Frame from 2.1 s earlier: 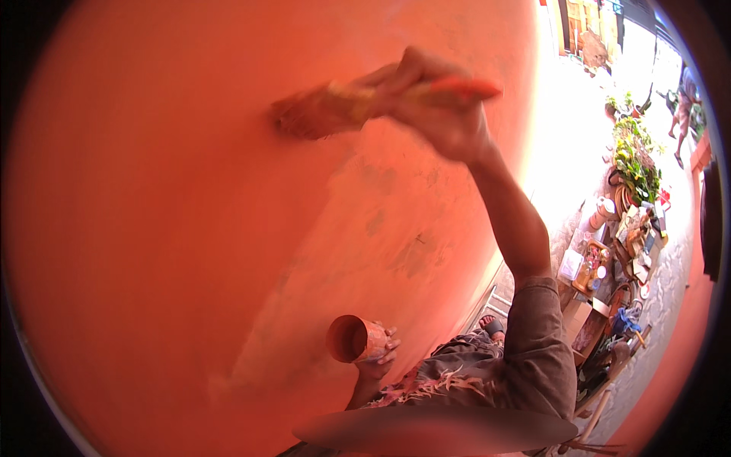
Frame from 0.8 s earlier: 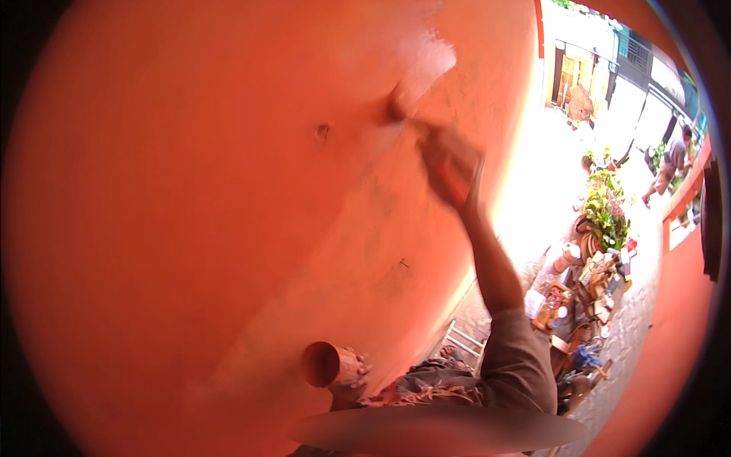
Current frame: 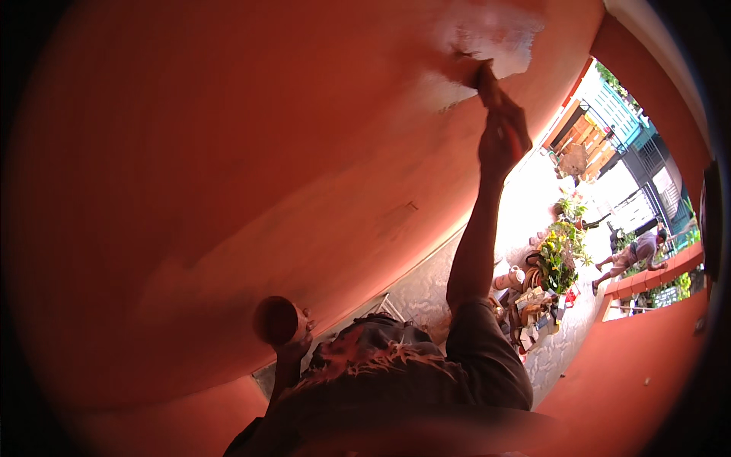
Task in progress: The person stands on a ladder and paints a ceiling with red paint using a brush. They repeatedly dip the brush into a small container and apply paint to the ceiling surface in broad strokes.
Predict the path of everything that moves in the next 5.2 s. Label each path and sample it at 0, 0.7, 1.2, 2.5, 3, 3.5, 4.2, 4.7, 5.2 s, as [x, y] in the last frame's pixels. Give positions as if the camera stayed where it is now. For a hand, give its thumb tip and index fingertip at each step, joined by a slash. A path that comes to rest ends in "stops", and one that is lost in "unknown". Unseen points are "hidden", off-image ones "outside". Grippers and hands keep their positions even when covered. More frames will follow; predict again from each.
paintbrush with red-tipped handle: [493, 97] [356, 189] [215, 277] [245, 249] [251, 271] [306, 225] [153, 359] [458, 166] [211, 345]
small paint cup: [282, 322] [273, 333] [271, 328] [269, 356] [264, 343] [267, 350] [270, 346] [264, 357] [265, 348]
left hand: [269, 323]/[292, 303] [259, 337]/[277, 314] [259, 332]/[275, 311] [263, 365]/[268, 338] [251, 355]/[260, 328] [259, 364]/[263, 338] [255, 353]/[266, 329] [254, 369]/[262, 343] [258, 338]/[273, 311]
right hand: [504, 110]/[506, 106] [361, 223]/[356, 193] [241, 316]/[219, 296] [267, 288]/[266, 272] [258, 308]/[247, 296] [296, 260]/[289, 239] [190, 392]/[166, 372] [454, 178]/[460, 177] [242, 341]/[232, 334]

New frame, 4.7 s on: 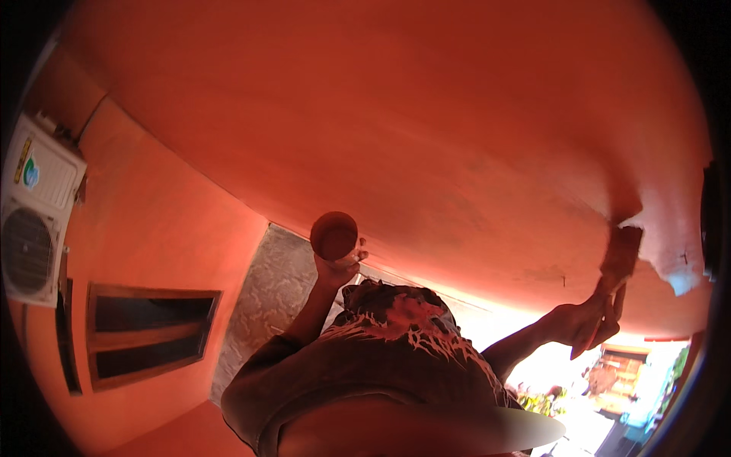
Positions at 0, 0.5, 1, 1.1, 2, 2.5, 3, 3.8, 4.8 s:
paintbrush with red-tipped handle: [610, 282] [385, 201] [625, 302] [608, 278] [587, 259] [641, 313] [607, 323] [639, 328] [568, 355]
small paint cup: [335, 238] [347, 234] [360, 230] [360, 227] [362, 222] [371, 225] [387, 231] [395, 250] [441, 284]
left hand: [316, 237]/[347, 228] [353, 223]/[386, 219] [354, 226]/[386, 224] [353, 222]/[385, 223] [365, 221]/[390, 228] [384, 219]/[407, 231] [396, 224]/[419, 242] [401, 239]/[425, 262] [444, 261]/[465, 283]
right hand: [605, 286]/[603, 288] [407, 224]/[413, 213] [620, 299]/[620, 301] [598, 281]/[599, 283] [573, 271]/[576, 271] [638, 322]/[637, 319] [605, 335]/[601, 333] [637, 340]/[633, 343] [569, 365]/[569, 365]

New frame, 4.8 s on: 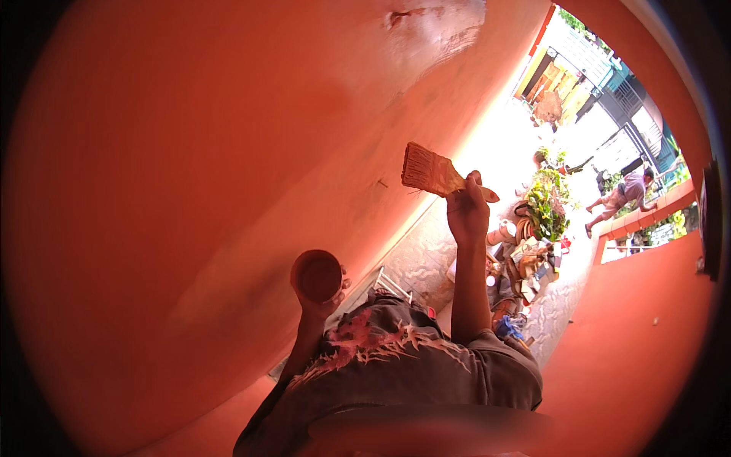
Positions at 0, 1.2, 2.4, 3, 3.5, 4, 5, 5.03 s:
paintbrush with red-tipped handle: [445, 178] [359, 246] [327, 281] [321, 279] [333, 280] [332, 261] [342, 256] [344, 256]
small paint cup: [319, 279] [341, 263] [345, 283] [336, 274] [339, 265] [338, 253] [340, 264] [341, 266]
left hand: [300, 270]/[329, 258] [303, 263]/[335, 244] [308, 268]/[333, 249] [290, 277]/[321, 248] [301, 274]/[328, 247] [301, 266]/[323, 244] [298, 266]/[316, 245] [298, 268]/[316, 247]
right hand: [457, 180]/[458, 179] [358, 242]/[363, 238] [326, 291]/[322, 277] [324, 287]/[323, 277] [350, 288]/[331, 287] [339, 264]/[315, 260] [357, 257]/[346, 253] [361, 258]/[349, 254]

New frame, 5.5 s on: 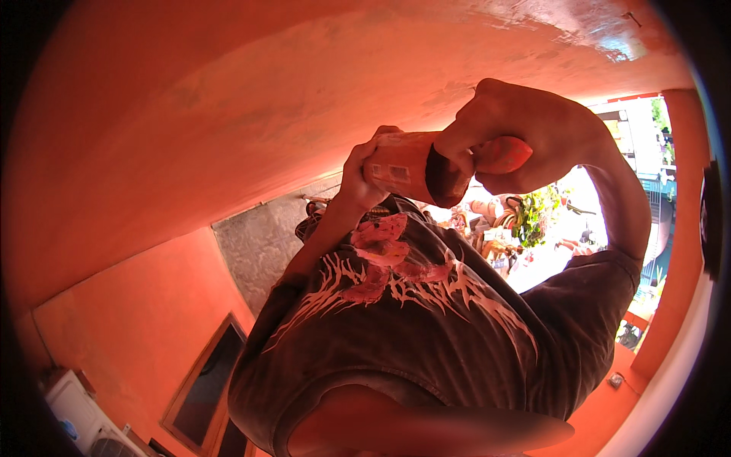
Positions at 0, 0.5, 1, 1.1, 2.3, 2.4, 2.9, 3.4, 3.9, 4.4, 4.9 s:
paintbrush with red-tipped handle: [480, 159] [492, 164] [488, 125] [485, 123] [476, 101] [465, 105] [408, 99] [387, 123] [400, 89] [461, 72] [514, 73]
small paint cup: [416, 167] [414, 170] [390, 150] [388, 149] [372, 144] [367, 146] [319, 160] [261, 185] [232, 198] [238, 196] [226, 191]
left hand: [367, 139]/[394, 129] [364, 140]/[400, 134] [341, 131]/[379, 124] [340, 132]/[378, 124] [321, 136]/[361, 119] [317, 139]/[357, 124] [276, 168]/[319, 143] [237, 201]/[272, 167] [218, 218]/[242, 178] [223, 210]/[248, 179] [214, 212]/[242, 174]
right hand: [490, 180]/[496, 167] [507, 177]/[502, 167] [507, 110]/[516, 105] [500, 109]/[508, 109] [503, 115]/[488, 102] [479, 118]/[469, 106] [451, 89]/[426, 83] [409, 144]/[413, 124] [389, 102]/[400, 91] [427, 94]/[438, 75] [510, 88]/[515, 75]

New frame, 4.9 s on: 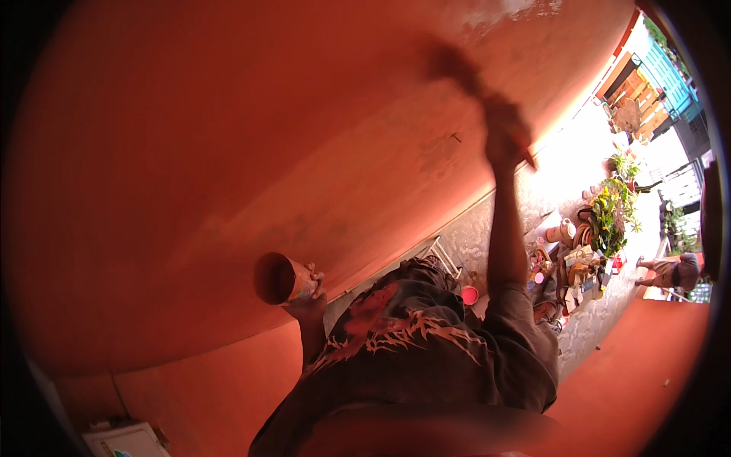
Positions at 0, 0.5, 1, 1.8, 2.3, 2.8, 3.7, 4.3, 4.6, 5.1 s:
paintbrush with red-tipped handle: [482, 97] [383, 186] [542, 54] [503, 61] [599, 25] [572, 58] [316, 179] [186, 310] [271, 201] [183, 309]
small paint cup: [284, 280] [284, 270] [288, 270] [288, 266] [297, 261] [307, 244] [267, 301] [253, 320] [267, 322] [252, 318]
left hand: [277, 297]/[296, 265] [277, 274]/[298, 256] [275, 269]/[301, 254] [280, 251]/[315, 241] [289, 234]/[332, 225] [282, 251]/[326, 242] [247, 311]/[268, 282] [242, 319]/[253, 288] [257, 332]/[263, 305] [244, 322]/[255, 294]
right hand: [485, 113]/[484, 98] [403, 178]/[399, 167] [540, 53]/[536, 50] [507, 74]/[503, 63] [598, 26]/[590, 17] [539, 77]/[549, 63] [297, 209]/[294, 192] [197, 323]/[196, 323] [267, 229]/[252, 207] [193, 323]/[185, 323]

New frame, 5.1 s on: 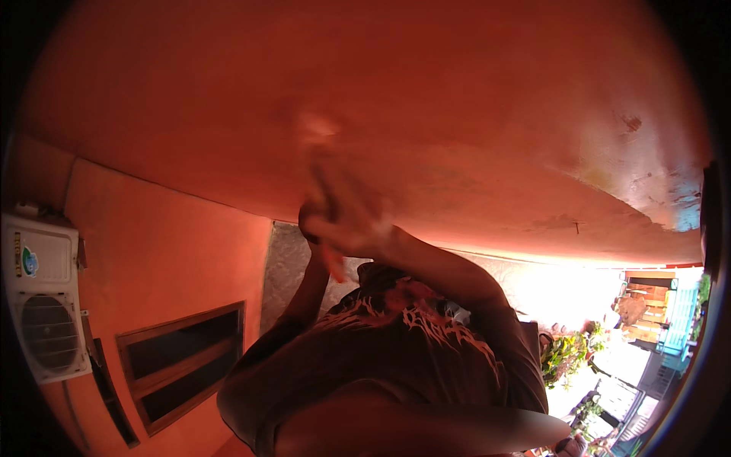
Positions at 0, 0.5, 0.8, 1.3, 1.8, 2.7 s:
paintbrush with red-tipped handle: [324, 194] [598, 246] [364, 181] [608, 248] [367, 186] [396, 175]
small paint cup: [314, 223] [334, 231] [336, 219] [325, 226] [338, 215] [318, 222]
left hand: [301, 220]/[335, 206] [311, 226]/[347, 216] [314, 212]/[350, 200] [311, 223]/[340, 208] [318, 213]/[350, 200] [307, 221]/[332, 207]
right hand: [322, 214]/[318, 210] [549, 221]/[564, 214] [364, 196]/[360, 180] [577, 229]/[587, 226] [383, 202]/[380, 177] [393, 193]/[399, 166]

